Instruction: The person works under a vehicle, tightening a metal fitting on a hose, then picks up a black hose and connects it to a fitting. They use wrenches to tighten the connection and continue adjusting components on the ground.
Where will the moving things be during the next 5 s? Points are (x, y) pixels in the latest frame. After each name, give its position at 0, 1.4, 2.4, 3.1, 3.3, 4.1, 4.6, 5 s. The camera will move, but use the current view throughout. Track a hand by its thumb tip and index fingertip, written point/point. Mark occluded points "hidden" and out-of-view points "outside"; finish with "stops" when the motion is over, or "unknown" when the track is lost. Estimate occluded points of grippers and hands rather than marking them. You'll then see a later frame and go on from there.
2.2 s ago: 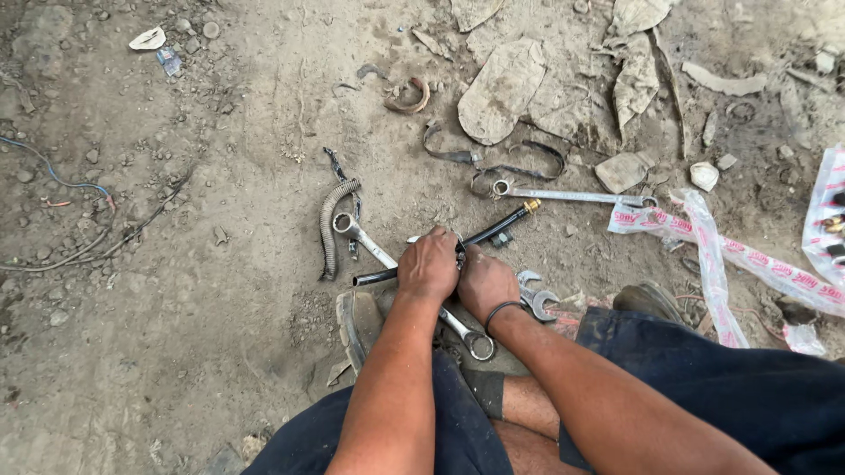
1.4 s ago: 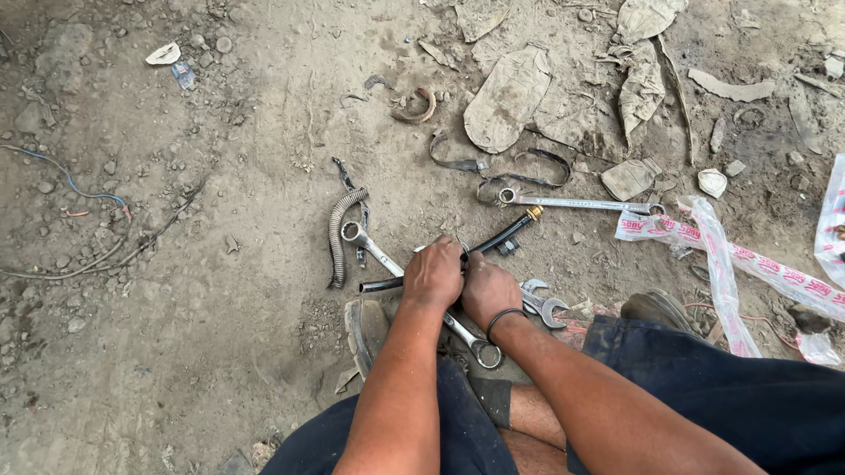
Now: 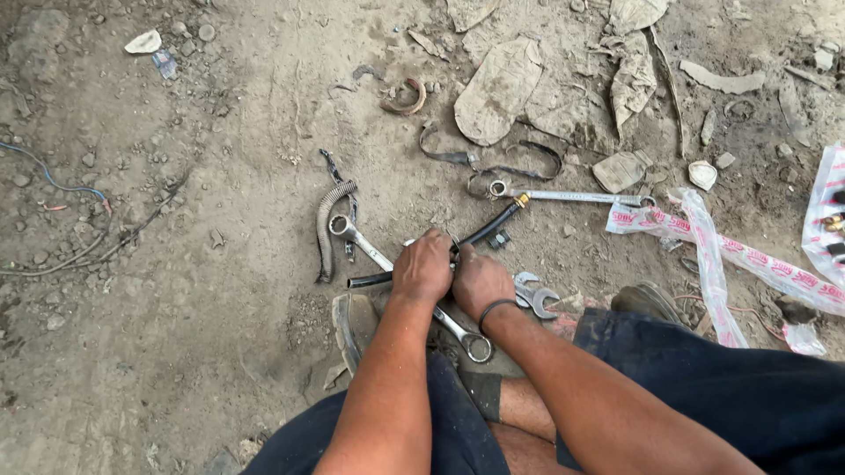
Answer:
left hand: (436, 254)/(445, 249) (442, 243)/(446, 247) (439, 248)/(445, 246) (436, 251)/(440, 250) (437, 253)/(442, 251) (443, 237)/(441, 247) (443, 239)/(440, 251) (442, 231)/(441, 240)
right hand: (463, 265)/(465, 263) (464, 263)/(465, 259) (462, 261)/(471, 264) (469, 265)/(461, 233) (465, 265)/(455, 230) (469, 272)/(457, 234) (465, 266)/(452, 233) (459, 256)/(449, 228)

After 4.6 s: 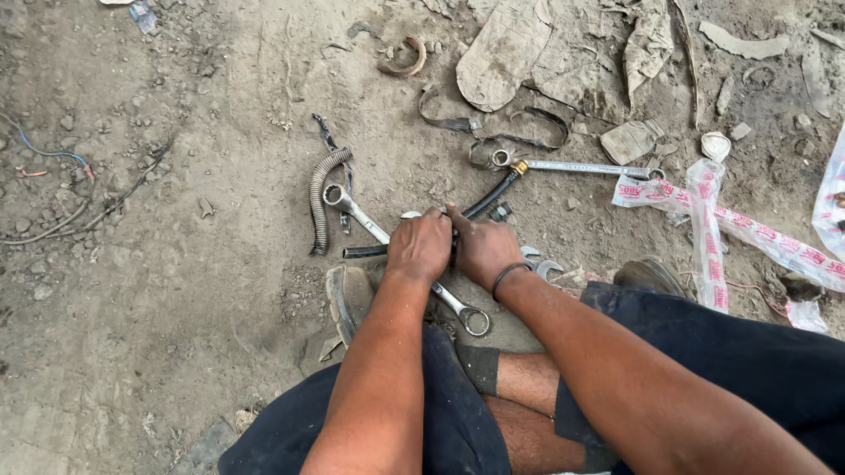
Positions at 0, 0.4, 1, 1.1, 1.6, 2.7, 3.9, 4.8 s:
thin metal cutting blade: hidden hidden hidden hidden hidden (453, 220) (472, 229) (466, 217)
left hand: (443, 210)/(439, 224) (441, 202)/(440, 212) (436, 217)/(437, 224) (443, 210)/(441, 223) (446, 210)/(441, 219) (441, 217)/(444, 221) (441, 219)/(440, 223) (444, 235)/(447, 232)
right hand: (464, 240)/(451, 205) (459, 229)/(448, 200) (471, 244)/(458, 207) (470, 245)/(457, 206) (466, 242)/(453, 205) (473, 252)/(461, 212) (472, 236)/(484, 221) (480, 236)/(483, 235)

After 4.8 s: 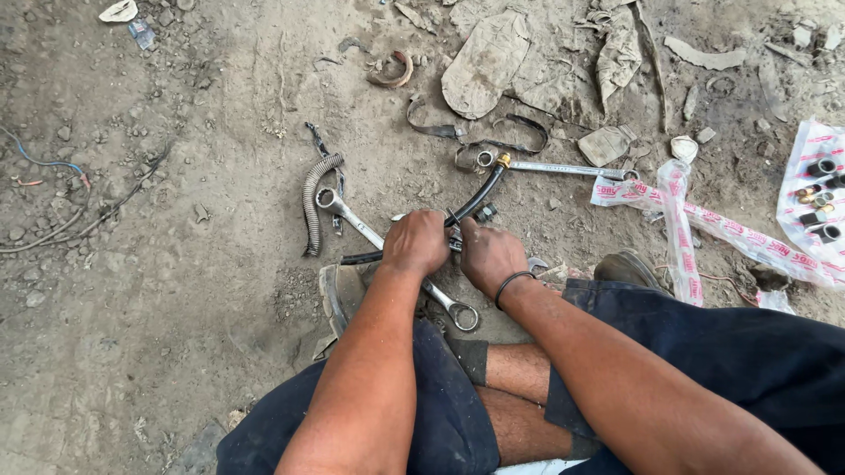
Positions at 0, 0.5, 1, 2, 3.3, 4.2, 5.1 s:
black hose with brass fitting: (446, 223) (453, 226) (455, 228) stops
left hand: (433, 235)/(436, 233) (439, 227)/(442, 229) (443, 220)/(444, 234) (444, 249)/(449, 243) (447, 234)/(449, 235) (444, 244)/(446, 237) (449, 245)/(448, 237)

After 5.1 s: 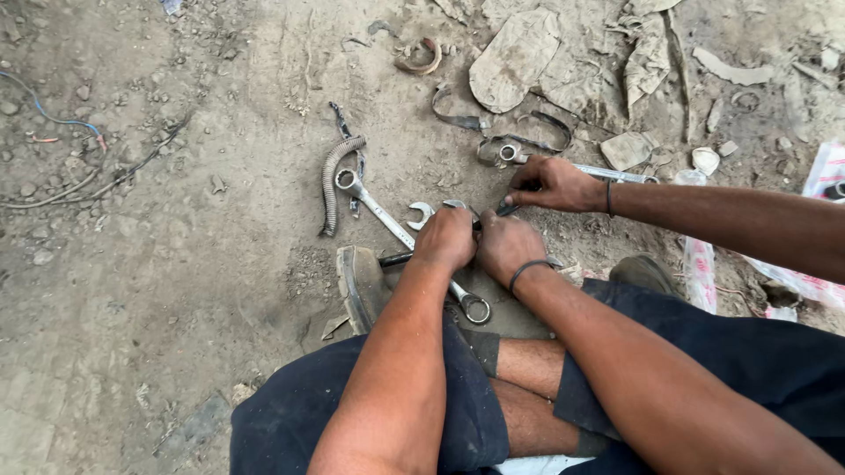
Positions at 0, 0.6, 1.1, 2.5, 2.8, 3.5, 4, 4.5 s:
black hose with brass fitting: (475, 224) (474, 223) (476, 226) (489, 203) (486, 202) (474, 230) (458, 233) (442, 245)
thin metal cutting blade: (477, 215) (475, 214) (479, 218) (549, 148) (528, 161) (498, 199) (487, 199) (479, 214)
left hand: (465, 237)/(464, 229) (468, 230)/(464, 222) (463, 235)/(463, 228) (490, 213)/(482, 208) (482, 209)/(470, 215) (469, 237)/(459, 238) (436, 250)/(430, 242) (435, 260)/(424, 244)
right hand: (484, 234)/(490, 228) (482, 233)/(486, 225) (488, 237)/(490, 229) (548, 164)/(543, 177) (533, 177)/(532, 181) (503, 203)/(505, 210) (491, 207)/(489, 212) (486, 224)/(485, 222)

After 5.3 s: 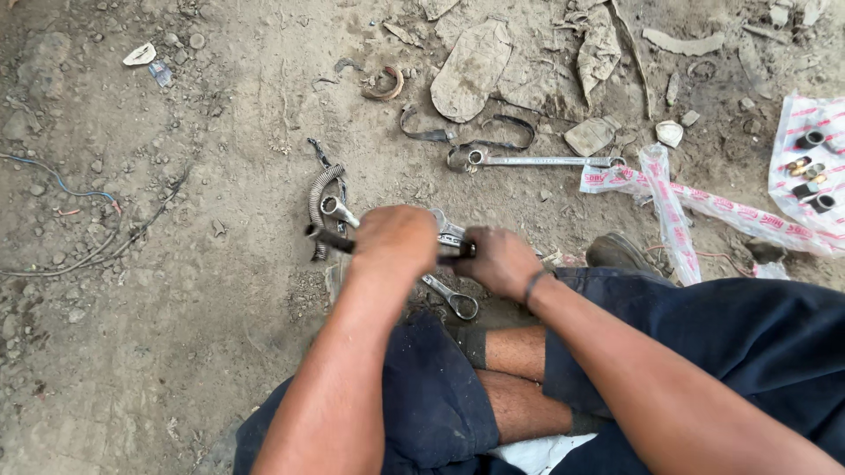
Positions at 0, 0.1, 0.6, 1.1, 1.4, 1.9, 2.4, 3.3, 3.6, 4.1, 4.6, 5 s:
black hose with brass fitting: (429, 257) (445, 269) (417, 350) (445, 406) (451, 436) (460, 442) (482, 445) (480, 422) (477, 422) (463, 418) (448, 397) (448, 396)
thin metal cutting blade: (468, 285) (469, 295) (480, 351) (508, 385) (498, 413) (492, 428) (508, 427) (502, 404) (499, 404) (481, 399) (475, 405) (507, 389)
left hand: (420, 252)/(415, 245) (431, 257)/(427, 253) (430, 384)/(414, 388) (440, 424)/(416, 413) (458, 456)/(434, 435) (468, 460)/(437, 436) (500, 467)/(466, 455) (484, 441)/(466, 430) (481, 439)/(458, 426) (462, 434)/(443, 422) (448, 417)/(429, 421) (444, 414)/(420, 401)
right hand: (450, 271)/(469, 258) (456, 289)/(473, 275) (478, 403)/(490, 371) (524, 433)/(503, 420) (511, 461)/(498, 454) (520, 465)/(503, 436) (528, 469)/(531, 465) (516, 436)/(517, 434) (514, 437)/(508, 434) (504, 440)/(500, 442) (496, 439)/(487, 436) (511, 429)/(500, 407)

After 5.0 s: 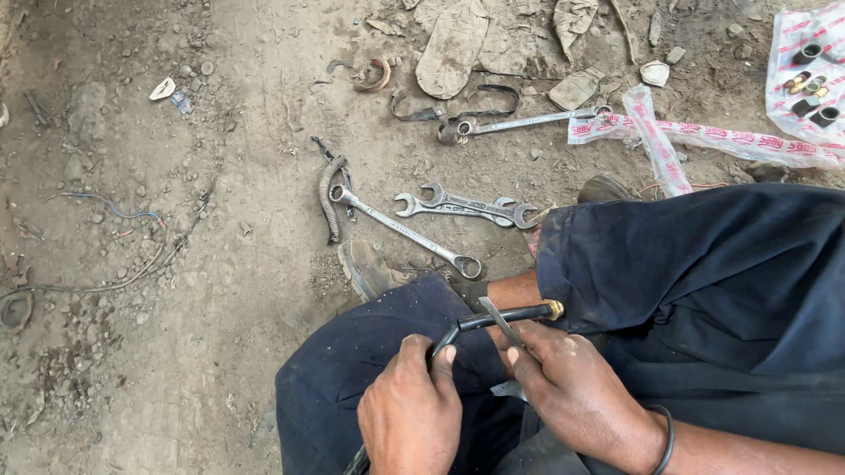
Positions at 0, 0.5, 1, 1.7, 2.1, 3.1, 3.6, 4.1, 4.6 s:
black hose with brass fitting: (450, 335) (449, 344) (453, 349) (448, 336) (455, 333) (447, 319) (441, 316) (444, 306) (448, 308)
thin metal cutting blade: (502, 323) (488, 335) (484, 343) (464, 325) (464, 320) (447, 279) (446, 285) (451, 290) (446, 281)
left hand: (447, 349)/(427, 343) (445, 366)/(424, 359) (441, 365)/(422, 369) (448, 355)/(423, 340) (459, 351)/(437, 337) (447, 341)/(424, 327) (444, 326)/(428, 328) (447, 321)/(435, 329) (444, 317)/(437, 327)
right hand: (508, 355)/(499, 340) (516, 367)/(502, 346) (510, 371)/(499, 341) (503, 373)/(476, 314) (505, 377)/(477, 317) (468, 351)/(465, 294) (471, 349)/(461, 292) (475, 341)/(460, 292) (476, 337)/(459, 285)

